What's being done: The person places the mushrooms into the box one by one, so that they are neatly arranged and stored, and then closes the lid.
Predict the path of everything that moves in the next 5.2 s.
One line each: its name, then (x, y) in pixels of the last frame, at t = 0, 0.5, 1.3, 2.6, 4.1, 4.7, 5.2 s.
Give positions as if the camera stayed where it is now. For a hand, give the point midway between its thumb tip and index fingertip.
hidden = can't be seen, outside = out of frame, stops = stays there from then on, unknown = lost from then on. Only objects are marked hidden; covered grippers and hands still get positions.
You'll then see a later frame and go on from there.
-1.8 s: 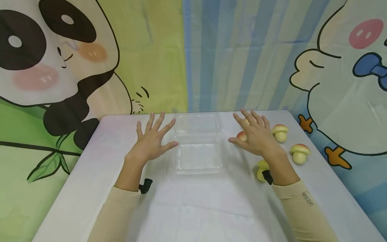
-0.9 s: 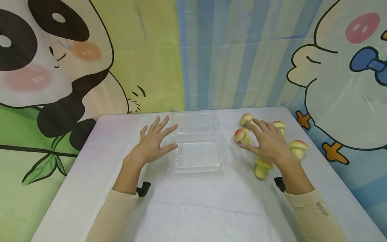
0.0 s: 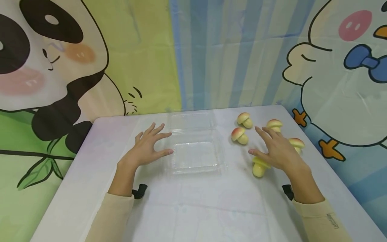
yellow toy mushroom with red-tipped cap: (260, 167) (260, 167) (260, 167) (257, 161) (242, 142) (232, 138) (225, 136)
left hand: (170, 144) (170, 146) (169, 151) (169, 154) stops
right hand: (252, 140) (258, 147) (260, 154) (255, 156) (239, 138) (229, 136) (222, 134)

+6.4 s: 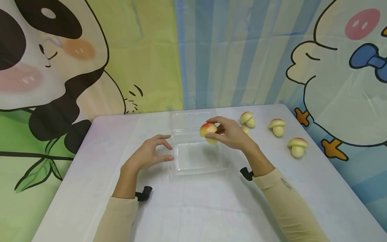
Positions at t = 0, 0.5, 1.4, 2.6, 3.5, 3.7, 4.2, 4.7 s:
yellow toy mushroom with red-tipped cap: (209, 132) (199, 132) (189, 141) (183, 147) stops
right hand: (205, 130) (194, 130) (184, 139) (178, 144) (176, 140) (177, 140) (184, 137) (195, 131)

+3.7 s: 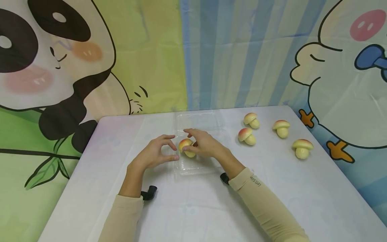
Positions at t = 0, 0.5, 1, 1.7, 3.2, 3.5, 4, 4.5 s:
right hand: (181, 140) (188, 137) (199, 131) (216, 130) (241, 133) (242, 135) (242, 136) (242, 138)

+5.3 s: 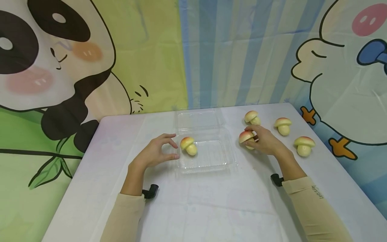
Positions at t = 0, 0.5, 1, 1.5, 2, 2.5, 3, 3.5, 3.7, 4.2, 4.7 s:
yellow toy mushroom with red-tipped cap: (247, 139) (246, 135) (236, 123) (225, 120) (214, 125) (206, 134) (202, 139) (202, 142) stops
right hand: (244, 137) (242, 132) (234, 120) (223, 117) (211, 123) (205, 132) (200, 138) (198, 141) (198, 143) (197, 143) (200, 140)

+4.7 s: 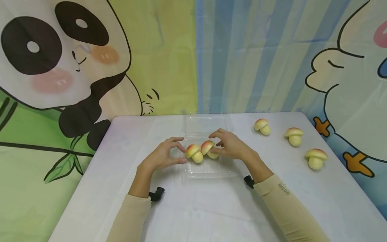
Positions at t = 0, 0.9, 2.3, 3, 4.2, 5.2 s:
right hand: (208, 145) (222, 140) (259, 143) (280, 147) (301, 154) (312, 153)

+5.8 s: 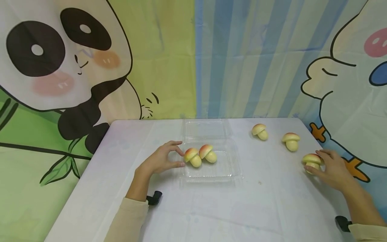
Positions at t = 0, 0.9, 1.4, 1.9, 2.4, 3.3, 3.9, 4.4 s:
yellow toy mushroom with red-tipped cap: (313, 163) (310, 163) (304, 159) (293, 154) (282, 148) (267, 141) (254, 139) (239, 138)
right hand: (311, 160) (306, 162) (300, 158) (291, 154) (279, 148) (264, 141) (251, 137) (238, 137)

